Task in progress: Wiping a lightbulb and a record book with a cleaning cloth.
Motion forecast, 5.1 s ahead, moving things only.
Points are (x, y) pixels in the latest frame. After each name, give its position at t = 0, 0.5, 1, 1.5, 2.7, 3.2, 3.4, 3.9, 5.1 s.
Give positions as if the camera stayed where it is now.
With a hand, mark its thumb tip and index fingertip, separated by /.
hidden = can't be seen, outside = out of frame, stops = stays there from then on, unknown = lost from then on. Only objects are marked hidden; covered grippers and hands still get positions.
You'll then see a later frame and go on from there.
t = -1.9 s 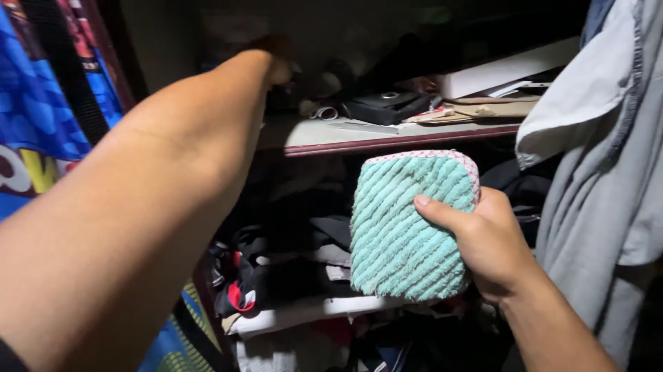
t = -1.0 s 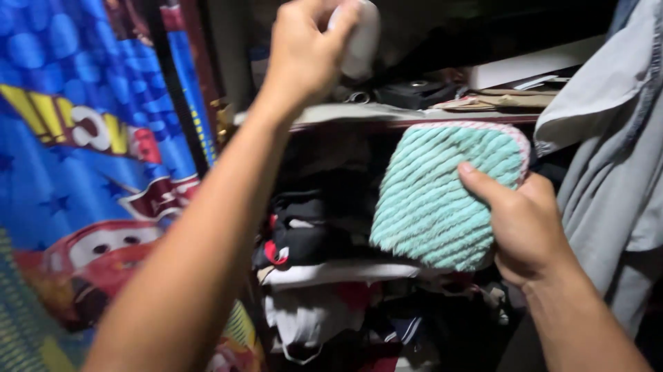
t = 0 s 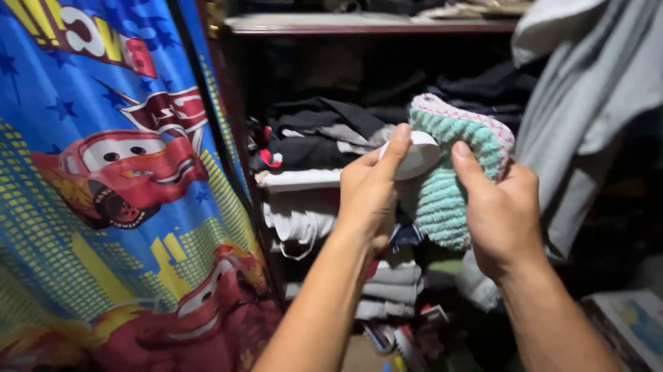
mint green cleaning cloth with pink trim: (452, 167) (487, 183) (417, 161) (355, 124) (405, 113) (406, 119) (387, 131) (381, 130) (410, 128)
white round lightbulb: (412, 155) (429, 175) (370, 158) (332, 97) (371, 86) (384, 110) (362, 107) (350, 81) (375, 119)
left hand: (403, 133)/(419, 145) (453, 164)/(431, 156) (392, 154)/(374, 137) (338, 88)/(333, 85) (387, 83)/(359, 57) (353, 85)/(379, 75) (327, 75)/(361, 74) (320, 42)/(345, 43) (339, 76)/(366, 94)
right hand: (458, 147)/(440, 139) (494, 166)/(479, 162) (428, 149)/(413, 142) (359, 93)/(354, 89) (423, 72)/(405, 86) (411, 90)/(393, 94) (390, 104)/(375, 119) (394, 92)/(374, 107) (421, 97)/(406, 119)

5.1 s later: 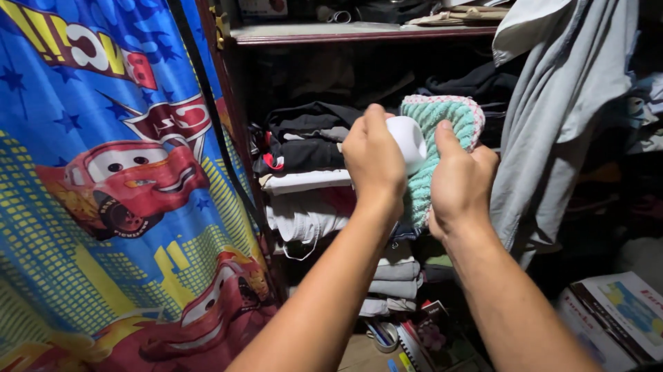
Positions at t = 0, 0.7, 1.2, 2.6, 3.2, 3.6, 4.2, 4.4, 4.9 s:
mint green cleaning cloth with pink trim: (437, 150) (435, 137) (409, 129) (474, 180) (582, 199) (626, 183) (593, 176) (561, 181) (405, 166)
white round lightbulb: (404, 144) (410, 146) (393, 143) (442, 157) (535, 183) (570, 189) (558, 186) (525, 175) (386, 136)
left hand: (373, 107)/(393, 123) (377, 114)/(397, 135) (364, 111)/(391, 134) (442, 143)/(454, 151) (514, 148)/(543, 178) (553, 150)/(579, 174) (545, 147)/(567, 174) (520, 137)/(528, 179) (365, 102)/(399, 126)
right hand: (446, 123)/(434, 142) (446, 108)/(431, 123) (415, 100)/(399, 110) (492, 152)/(474, 144) (604, 174)/(575, 178) (646, 159)/(614, 157) (626, 154)/(602, 151) (585, 151)/(562, 146) (413, 153)/(397, 146)

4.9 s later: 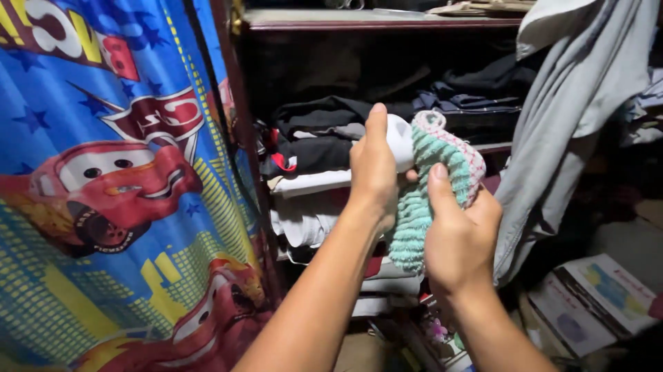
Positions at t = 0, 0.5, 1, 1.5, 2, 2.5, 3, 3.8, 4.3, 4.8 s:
mint green cleaning cloth with pink trim: (428, 181) (385, 179) (470, 174) (490, 149) (490, 153) (500, 162) (512, 161) (501, 176) (499, 188) (511, 173)
white round lightbulb: (397, 143) (365, 140) (438, 162) (459, 151) (455, 150) (457, 153) (469, 155) (463, 152) (468, 150) (471, 165)
left hand: (375, 106)/(410, 132) (346, 109)/(377, 127) (439, 143)/(446, 152) (446, 113)/(475, 145) (433, 108)/(462, 137) (438, 112)/(465, 138) (444, 108)/(484, 140) (454, 120)/(475, 133) (454, 108)/(475, 152) (457, 119)/(482, 152)
right hand: (438, 168)/(418, 158) (385, 173)/(379, 158) (482, 147)/(464, 139) (503, 121)/(484, 112) (501, 125)/(482, 125) (512, 130)/(487, 138) (530, 127)/(497, 131) (514, 143)/(490, 136) (521, 156)/(502, 157) (524, 152)/(503, 143)

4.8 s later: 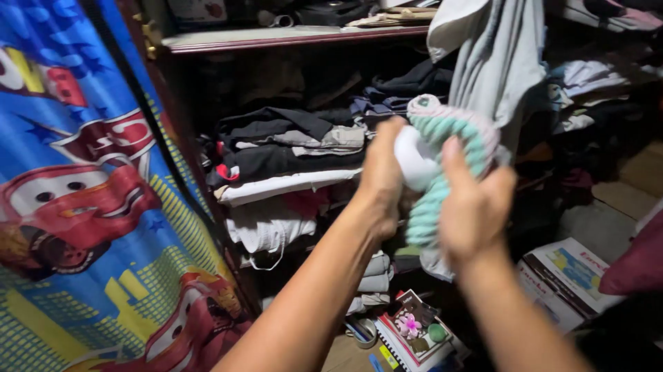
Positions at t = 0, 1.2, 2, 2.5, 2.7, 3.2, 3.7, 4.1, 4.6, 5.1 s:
mint green cleaning cloth with pink trim: (445, 160) (419, 166) (389, 190) (450, 200) (448, 200) (463, 184) (381, 237) (334, 228) (344, 209) (395, 201)
white round lightbulb: (416, 158) (399, 175) (347, 167) (380, 181) (386, 197) (383, 198) (329, 195) (306, 201) (333, 200) (392, 229)
left hand: (397, 118)/(425, 146) (376, 137)/(399, 153) (338, 147)/(363, 154) (359, 155)/(381, 162) (370, 174)/(387, 182) (358, 172)/(386, 183) (297, 173)/(332, 180) (278, 176)/(311, 185) (308, 171)/(335, 180) (379, 201)/(387, 216)
right hand: (452, 140)/(436, 135) (423, 141)/(407, 146) (385, 192)/(373, 176) (449, 194)/(424, 188) (448, 195)/(427, 192) (461, 179)/(444, 175) (385, 203)/(371, 206) (334, 193)/(317, 197) (340, 198)/(334, 194) (392, 193)/(380, 191)

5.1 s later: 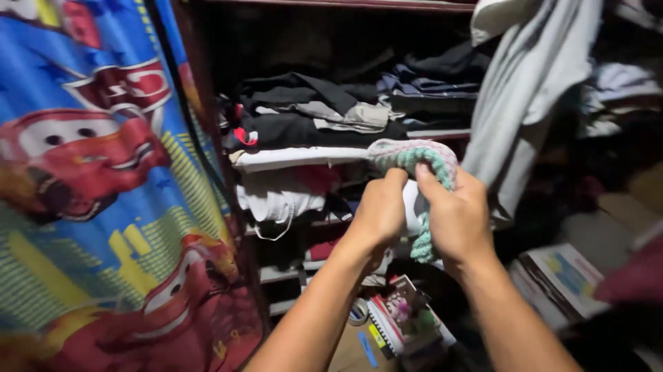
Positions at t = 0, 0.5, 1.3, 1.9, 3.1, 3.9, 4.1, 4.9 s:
mint green cleaning cloth with pink trim: (423, 176) (442, 155) (484, 155) (397, 154) (426, 206) (464, 185) (450, 191) (383, 146)
white round lightbulb: (411, 205) (403, 169) (444, 152) (367, 141) (399, 144) (437, 150) (418, 142) (345, 143)
left hand: (401, 174)/(406, 190) (383, 135)/(411, 143) (418, 114)/(442, 140) (348, 123)/(362, 140) (425, 171)/(405, 137) (452, 188)/(439, 144) (433, 183)/(422, 145) (359, 151)/(343, 134)
right hand: (421, 167)/(407, 163) (440, 161)/(425, 142) (486, 130)/(453, 134) (397, 141)/(368, 148) (450, 150)/(416, 151) (487, 139)/(449, 143) (470, 140)/(431, 145) (400, 102)/(380, 101)

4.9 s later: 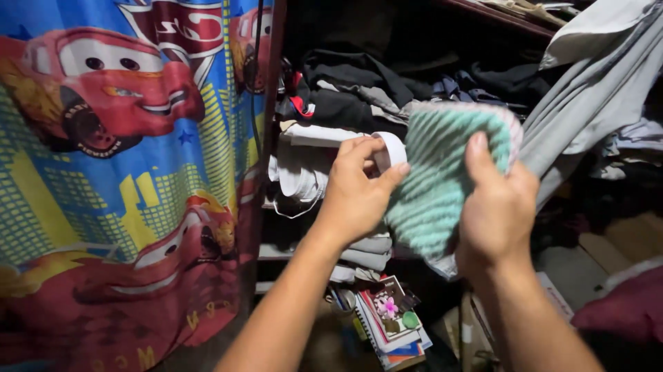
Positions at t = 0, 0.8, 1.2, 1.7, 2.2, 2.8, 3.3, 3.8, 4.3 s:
mint green cleaning cloth with pink trim: (445, 174) (385, 197) (428, 179) (458, 198) (497, 212) (512, 217) (510, 231) (502, 243) (492, 240)
white round lightbulb: (390, 155) (364, 125) (417, 167) (450, 163) (481, 176) (483, 217) (473, 183) (475, 185) (484, 191)
left hand: (404, 168)/(388, 146) (355, 99)/(372, 121) (415, 143)/(423, 156) (456, 175)/(459, 161) (489, 194)/(483, 169) (462, 245)/(484, 231) (480, 205)/(473, 182) (484, 209)/(472, 181) (490, 211)/(483, 184)
right hand: (480, 137)/(454, 128) (403, 165)/(392, 168) (443, 147)/(426, 146) (481, 163)/(458, 161) (524, 182)/(492, 176) (539, 191)/(512, 179) (529, 203)/(511, 201) (522, 212)/(503, 204) (513, 212)/(493, 212)

